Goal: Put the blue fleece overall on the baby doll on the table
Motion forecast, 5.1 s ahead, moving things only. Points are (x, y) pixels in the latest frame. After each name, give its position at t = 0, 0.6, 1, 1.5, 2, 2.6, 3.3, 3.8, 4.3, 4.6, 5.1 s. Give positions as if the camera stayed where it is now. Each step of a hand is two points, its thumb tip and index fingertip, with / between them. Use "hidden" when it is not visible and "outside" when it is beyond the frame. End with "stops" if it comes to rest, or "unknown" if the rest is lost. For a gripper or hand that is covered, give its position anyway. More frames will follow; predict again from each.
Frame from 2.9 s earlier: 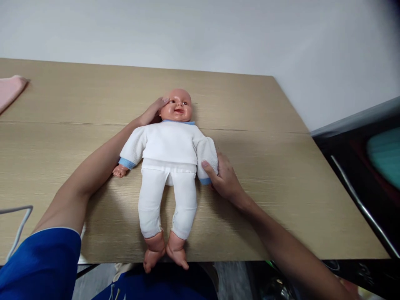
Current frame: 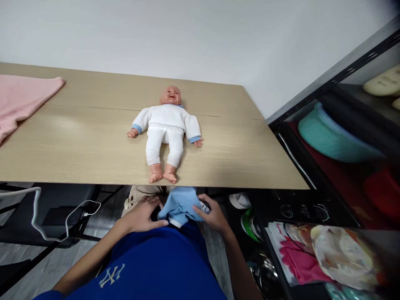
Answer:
blue fleece overall: (181, 206) (166, 222) (166, 222) (164, 217) (164, 215) (174, 207) (166, 194) (169, 197) (170, 198) (169, 197) (164, 176)
left hand: (168, 221)/(163, 211) (159, 249)/(170, 207) (159, 239)/(158, 227) (154, 230)/(151, 212) (154, 230)/(151, 204) (170, 206)/(170, 200) (165, 180)/(166, 175) (159, 185)/(164, 183) (153, 189)/(161, 192) (158, 189)/(167, 186) (155, 169)/(149, 165)
right hand: (192, 204)/(195, 202) (173, 231)/(167, 229) (173, 249)/(170, 213) (177, 226)/(182, 216) (179, 221)/(178, 222) (173, 199)/(171, 188) (176, 205)/(164, 183) (172, 209)/(158, 182) (174, 205)/(157, 188) (178, 223)/(154, 182) (166, 170)/(164, 167)

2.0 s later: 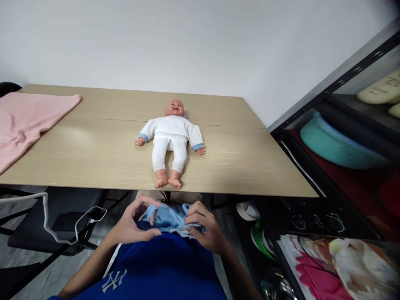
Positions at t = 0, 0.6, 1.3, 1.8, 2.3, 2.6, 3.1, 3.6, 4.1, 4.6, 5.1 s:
blue fleece overall: (170, 219) (180, 210) (171, 198) (174, 201) (175, 203) (175, 202) (170, 182) (175, 169) (176, 165) (171, 172) (170, 173)
left hand: (160, 232)/(158, 206) (176, 208)/(175, 203) (171, 183)/(171, 179) (166, 188)/(170, 188) (160, 192)/(166, 196) (164, 191)/(172, 190) (161, 174)/(155, 170) (169, 157)/(161, 156) (168, 164)/(166, 154) (160, 168)/(158, 166) (157, 170)/(158, 162)
right hand: (184, 226)/(183, 226) (179, 202)/(177, 191) (181, 208)/(170, 187) (178, 212)/(164, 186) (179, 207)/(163, 192) (184, 223)/(160, 185) (171, 175)/(169, 172) (174, 159)/(174, 158) (172, 162)/(170, 159) (170, 165)/(168, 160) (172, 171)/(169, 155)

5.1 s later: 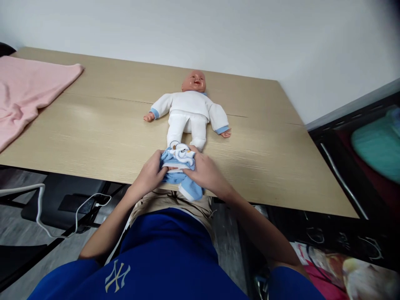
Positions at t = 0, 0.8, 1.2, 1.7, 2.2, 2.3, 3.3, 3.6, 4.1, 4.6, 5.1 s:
blue fleece overall: (180, 167) (180, 162) (181, 156) (181, 153) (189, 155) (190, 155) (197, 157) (202, 157) (200, 152) (201, 149) (198, 152)
left hand: (167, 165)/(168, 156) (168, 163)/(168, 143) (167, 149)/(169, 141) (168, 147)/(171, 138) (176, 135)/(175, 129) (189, 141)/(188, 130) (202, 147)/(203, 146) (196, 158)/(192, 154) (195, 157)/(196, 155) (204, 149)/(199, 150) (192, 159)/(192, 153)
right hand: (184, 168)/(181, 148) (183, 160)/(182, 142) (178, 157)/(178, 145) (185, 153)/(182, 138) (203, 143)/(201, 134) (204, 145)/(201, 135) (207, 160)/(199, 158) (212, 146)/(204, 150) (214, 165)/(197, 151) (214, 143)/(199, 144) (210, 161)/(202, 156)

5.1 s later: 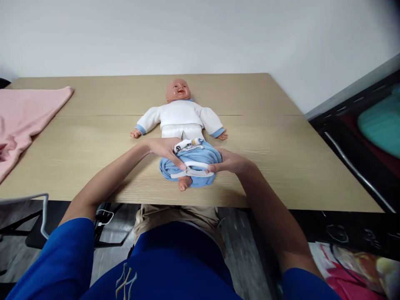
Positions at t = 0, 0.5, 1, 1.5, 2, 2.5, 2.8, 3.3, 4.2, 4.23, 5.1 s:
blue fleece overall: (191, 163) (195, 168) (196, 176) (191, 172) (190, 169) (188, 167) (188, 167) (185, 167) (185, 151) (185, 151) (185, 145)
left hand: (184, 173)/(186, 164) (199, 167)/(188, 164) (188, 172)/(192, 161) (192, 168)/(196, 158) (190, 170)/(195, 163) (186, 171)/(187, 164) (185, 175)/(186, 160) (168, 162)/(166, 159) (169, 133)/(164, 137) (169, 135)/(164, 138) (167, 123)/(163, 128)
right hand: (204, 172)/(197, 166) (201, 167)/(202, 156) (210, 184)/(211, 176) (200, 179)/(205, 169) (202, 174)/(211, 160) (202, 174)/(201, 157) (207, 174)/(210, 163) (204, 161)/(206, 159) (198, 132)/(200, 136) (199, 134)/(200, 138) (199, 122)/(204, 130)

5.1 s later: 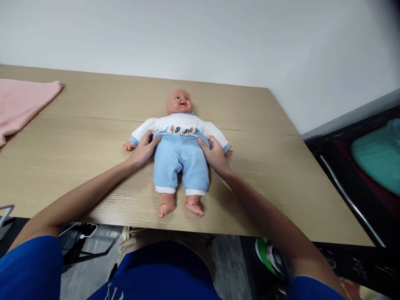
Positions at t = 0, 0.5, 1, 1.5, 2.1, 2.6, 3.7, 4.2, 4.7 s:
baby doll in white top: (181, 142) (181, 142) (181, 142) (181, 142) (182, 148) (172, 144) (176, 145) stops
left hand: (163, 135)/(158, 138) (161, 134)/(157, 135) (162, 133)/(158, 137) (157, 129)/(158, 134) (154, 135)/(155, 138) (146, 139)/(150, 136) (155, 115)/(152, 120) unknown
right hand: (198, 137)/(202, 143) (205, 138)/(200, 136) (211, 140)/(210, 143) (205, 136)/(210, 134) (149, 136)/(140, 134) (158, 122)/(158, 115) (170, 123)/(177, 124) (175, 121)/(180, 122) (175, 121)/(181, 123)

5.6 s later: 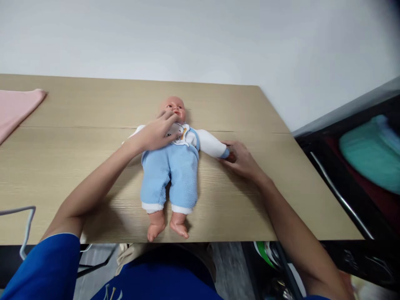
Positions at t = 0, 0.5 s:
left hand: (180, 135)/(181, 127) (198, 139)/(199, 137)
right hand: (218, 158)/(221, 145) (210, 137)/(219, 121)

